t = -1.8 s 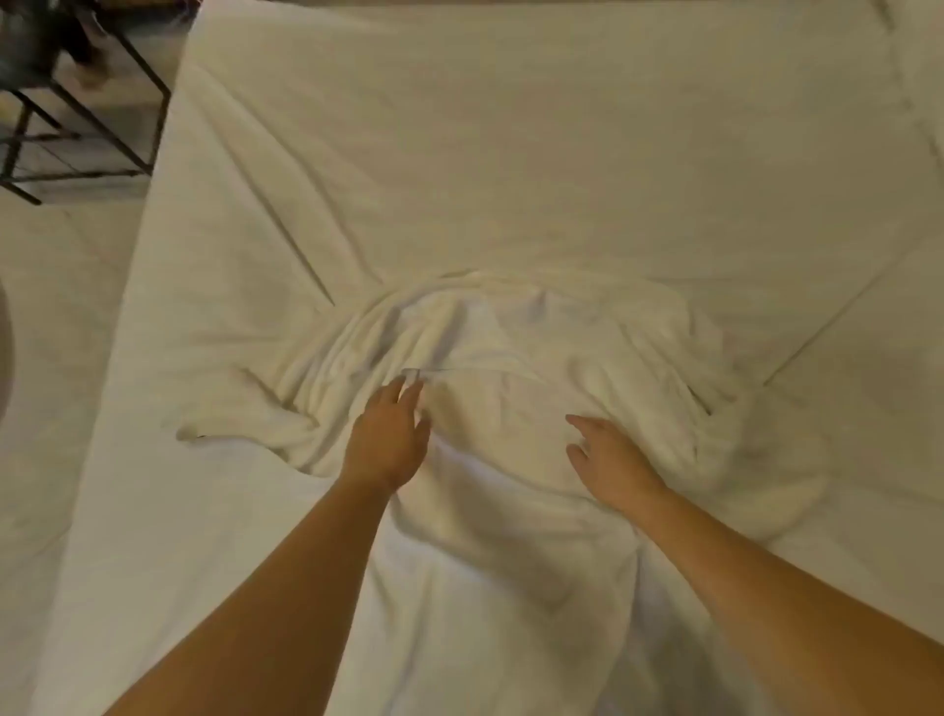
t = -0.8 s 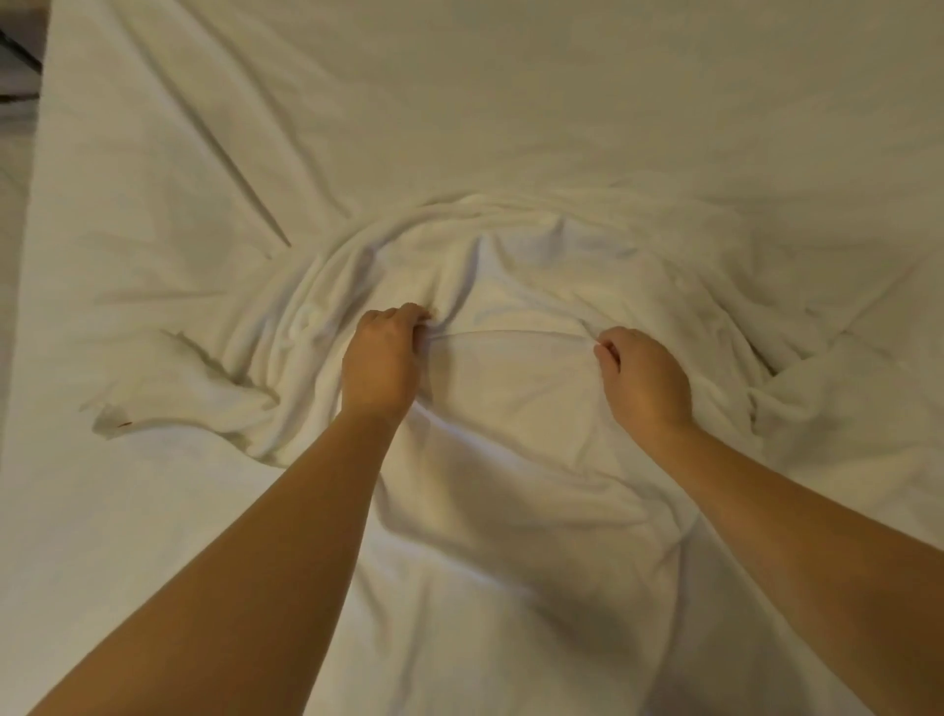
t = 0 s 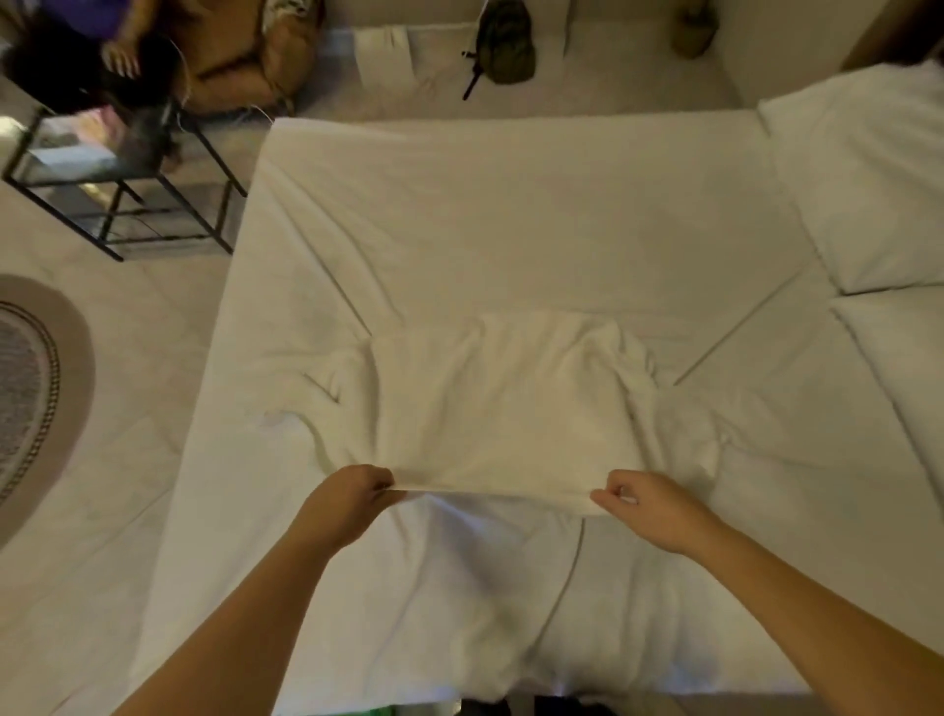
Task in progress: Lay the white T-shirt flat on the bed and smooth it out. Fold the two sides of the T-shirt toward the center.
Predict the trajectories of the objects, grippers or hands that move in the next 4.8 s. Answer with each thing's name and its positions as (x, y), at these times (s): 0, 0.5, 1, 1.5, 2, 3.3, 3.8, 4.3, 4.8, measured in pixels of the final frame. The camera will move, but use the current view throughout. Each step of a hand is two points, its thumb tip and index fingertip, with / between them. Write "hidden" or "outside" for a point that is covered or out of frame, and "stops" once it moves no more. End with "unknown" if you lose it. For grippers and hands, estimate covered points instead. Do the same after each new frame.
white T-shirt: (509, 406) (501, 500) (498, 526) (492, 498) (502, 247) (481, 439) stops
left hand: (404, 490)/(373, 506) (381, 639)/(330, 656) (373, 690)/(302, 700) (372, 643)/(307, 653) (194, 67)/(159, 128) (331, 591)/(319, 588) (348, 600)/(338, 577) (396, 548)/(387, 524) (544, 454)/(533, 433)
right hand: (594, 494)/(620, 511) (644, 616)/(686, 629) (658, 652)/(712, 663) (652, 601)/(701, 614) outside/(816, 49) (624, 563)/(653, 584) (597, 584)/(608, 596) (607, 560)/(607, 563) (683, 516)/(679, 513)

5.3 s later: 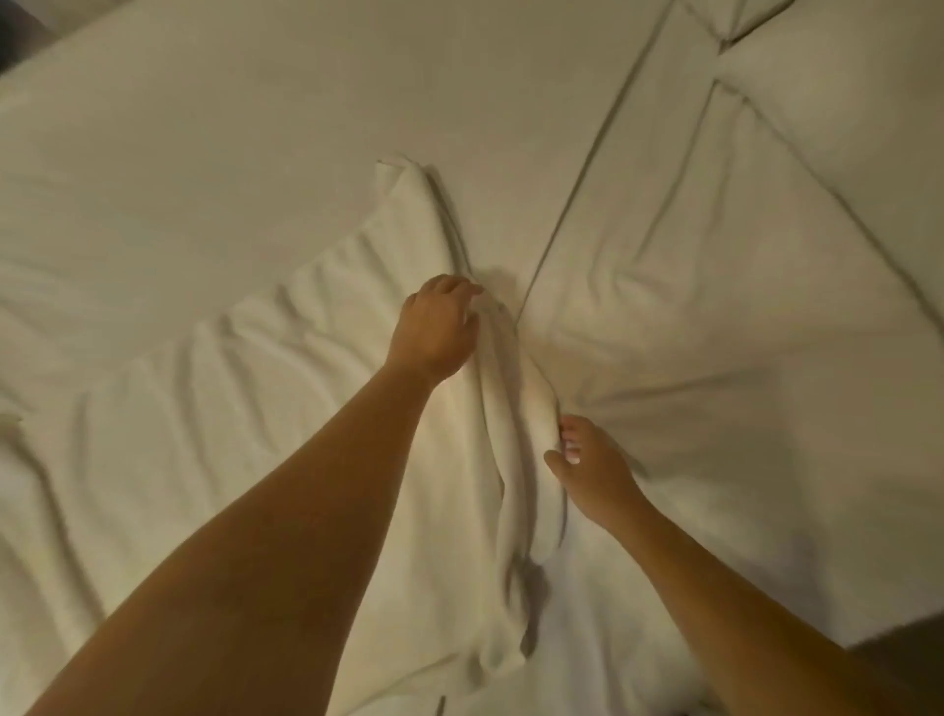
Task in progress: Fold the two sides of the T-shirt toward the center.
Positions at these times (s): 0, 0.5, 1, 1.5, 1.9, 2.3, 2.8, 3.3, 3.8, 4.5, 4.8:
white T-shirt: (295, 480) (302, 453) (353, 463) (317, 495) (299, 509) (325, 519) (322, 513) (287, 521) (281, 527) (207, 562) (181, 578)
left hand: (469, 314)/(476, 292) (451, 255)/(436, 249) (431, 226)/(429, 211) (349, 258)/(369, 220) (298, 318)/(310, 300) (389, 348)/(353, 326) (316, 335)/(335, 312) (251, 357)/(277, 331) (211, 385)/(228, 392) outside outside
right hand: (547, 457)/(556, 427) (540, 421)/(558, 428) (569, 466)/(582, 468) (545, 535)/(564, 543) (535, 578)/(574, 590) (532, 585)/(561, 597) (543, 580)/(573, 592) (491, 635)/(514, 635) (440, 666)/(459, 689) outside outside

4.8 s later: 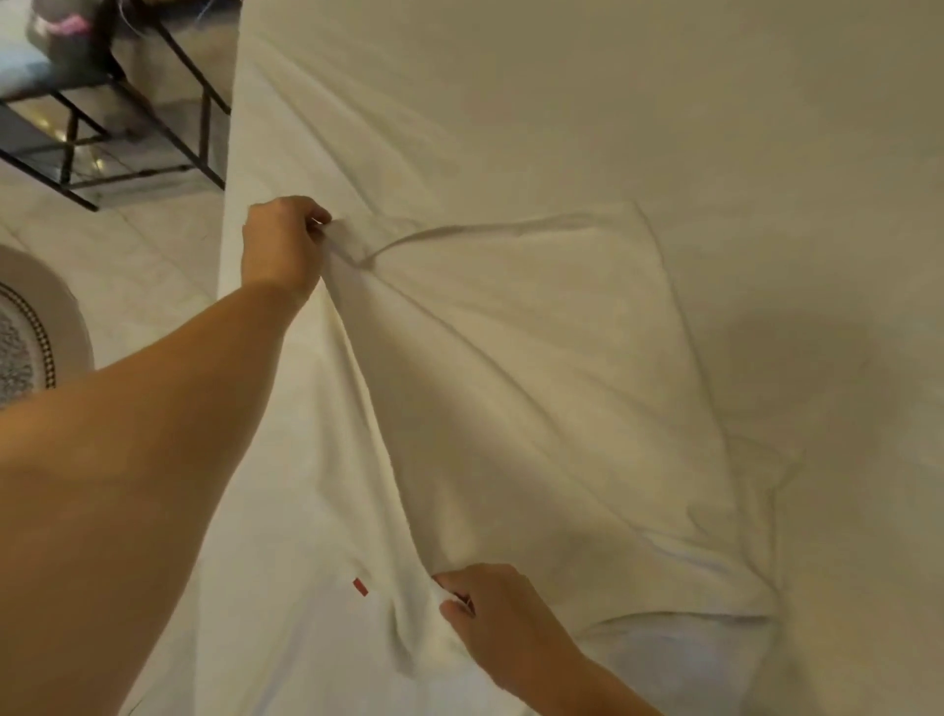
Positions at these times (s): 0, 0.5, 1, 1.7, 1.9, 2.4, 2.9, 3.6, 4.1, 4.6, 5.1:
white T-shirt: (524, 428) (489, 424) (475, 424) (479, 435) (479, 435) (479, 435) (479, 435) (491, 429) (507, 431) (615, 399) (777, 386)
left hand: (302, 231)/(325, 218) (212, 242)/(238, 229) (194, 270)/(221, 254) (210, 305)/(215, 286) (219, 324)/(213, 304) (286, 326)/(275, 300) (456, 289)/(442, 262) (629, 273)/(606, 249) (604, 252)/(605, 256) (718, 177)/(737, 172) outside
right hand: (453, 597)/(451, 597) (334, 608)/(323, 584) (297, 622)/(276, 574) (285, 647)/(273, 586) (293, 642)/(279, 587) (452, 565)/(439, 531) (623, 523)/(611, 480) (678, 512)/(672, 489) (689, 520)/(698, 519) (865, 480)/(875, 482) outside

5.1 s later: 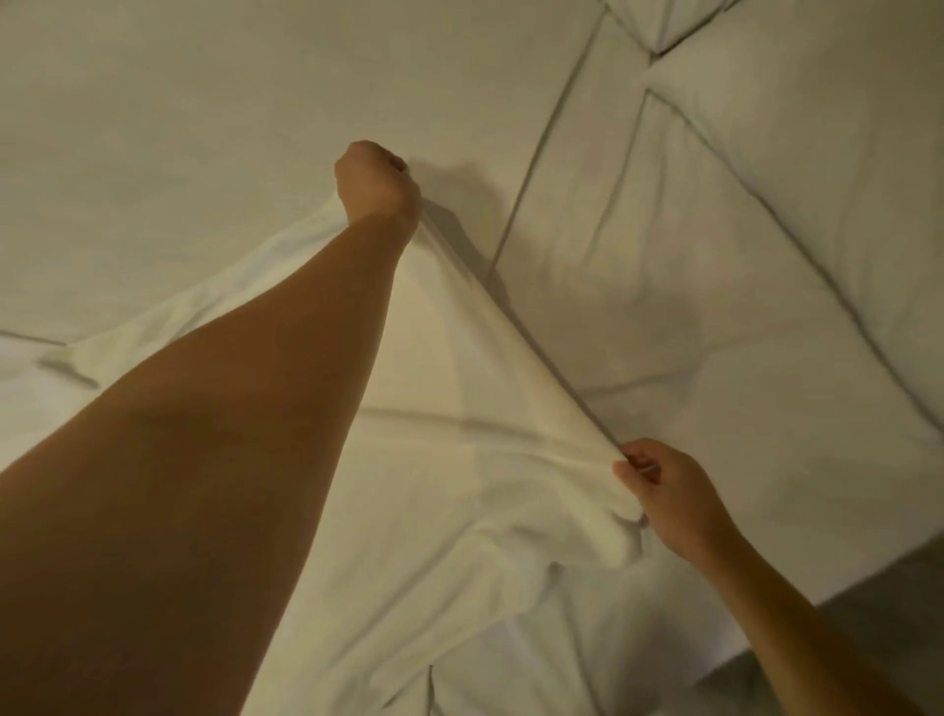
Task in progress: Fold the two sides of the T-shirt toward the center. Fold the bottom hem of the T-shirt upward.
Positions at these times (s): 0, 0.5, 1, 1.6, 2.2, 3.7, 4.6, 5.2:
white T-shirt: (376, 458) (374, 447) (383, 445) (383, 445) (362, 443) (310, 464) (324, 469) (324, 469)
left hand: (387, 180)/(399, 178) (411, 242)/(394, 219) (200, 362)/(184, 337) (68, 431)/(57, 414) (21, 404)/(39, 399) outside (67, 524)/(61, 488) outside/(134, 697)
right hand: (618, 469)/(615, 467) (613, 484)/(612, 457) (432, 552)/(425, 517) (201, 689)/(226, 652) (214, 709)/(231, 698) outside outside (336, 711)/(322, 665)

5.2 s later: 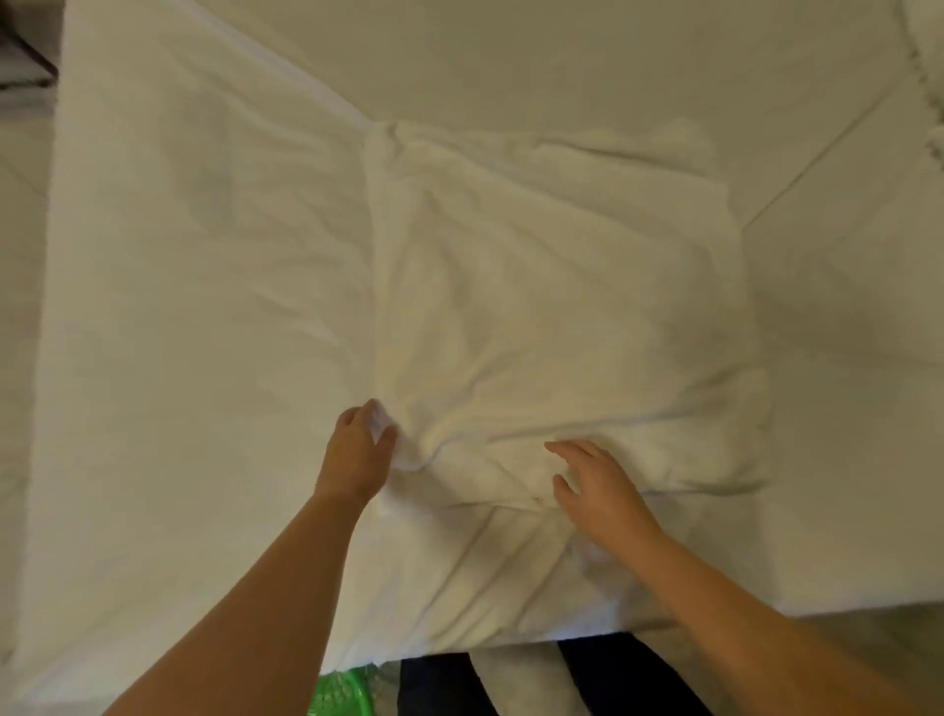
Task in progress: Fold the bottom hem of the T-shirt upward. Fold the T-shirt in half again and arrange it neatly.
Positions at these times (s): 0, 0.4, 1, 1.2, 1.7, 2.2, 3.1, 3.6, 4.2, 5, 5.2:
white T-shirt: (561, 317) (561, 311) (558, 313) (559, 312) (567, 340) (580, 418) (607, 475) (590, 393) (566, 336) (559, 328) (559, 328)
left hand: (394, 431)/(378, 410) (425, 463)/(379, 464) (420, 479)/(405, 489) (416, 482)/(403, 492) (399, 510)/(387, 521) (384, 639)/(375, 655) outside (354, 508)/(346, 527) (357, 283)/(350, 281) (421, 263)/(398, 258) (449, 300)/(428, 282)
right hand: (558, 478)/(548, 445) (714, 460)/(712, 432) (752, 451)/(759, 451) (757, 457)/(761, 454) (803, 498)/(806, 500) (869, 605)/(866, 592) outside/(936, 635) (906, 473)/(894, 465) (818, 271)/(818, 273) (749, 224)/(741, 228) (748, 285)/(743, 272)

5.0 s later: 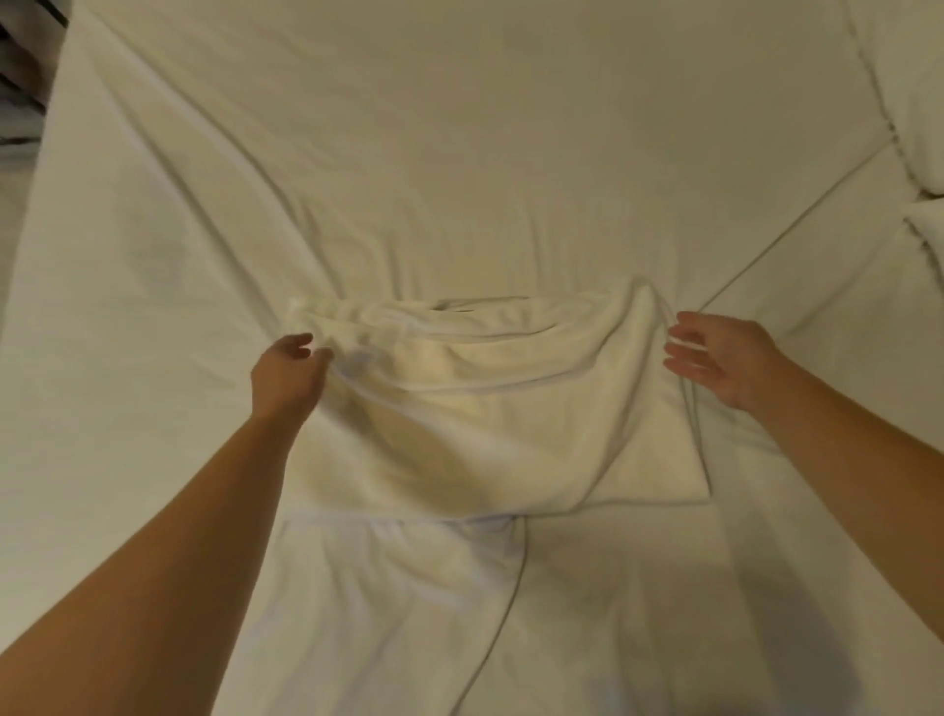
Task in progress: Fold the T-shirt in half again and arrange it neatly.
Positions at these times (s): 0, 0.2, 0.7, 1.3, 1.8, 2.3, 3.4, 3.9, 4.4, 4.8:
white T-shirt: (494, 410) (494, 410) (494, 410) (510, 403) (528, 409) (534, 407) (383, 392) (345, 396) stops
left hand: (331, 352)/(314, 342) (361, 389)/(346, 365) (491, 381)/(474, 342) (661, 339)/(680, 301) (655, 345)/(674, 330) (637, 312)/(649, 317) (273, 298)/(300, 301) (228, 320)/(253, 322) (291, 386)/(293, 343) (287, 403)/(277, 364)
right hand: (676, 322)/(671, 323) (679, 384)/(678, 366) (680, 460)/(697, 435) (691, 467)/(699, 451) (697, 471)/(720, 480) (699, 471)/(703, 473) (300, 468)/(305, 482) (241, 487)/(237, 480) (313, 497)/(312, 457) (359, 478)/(356, 435)

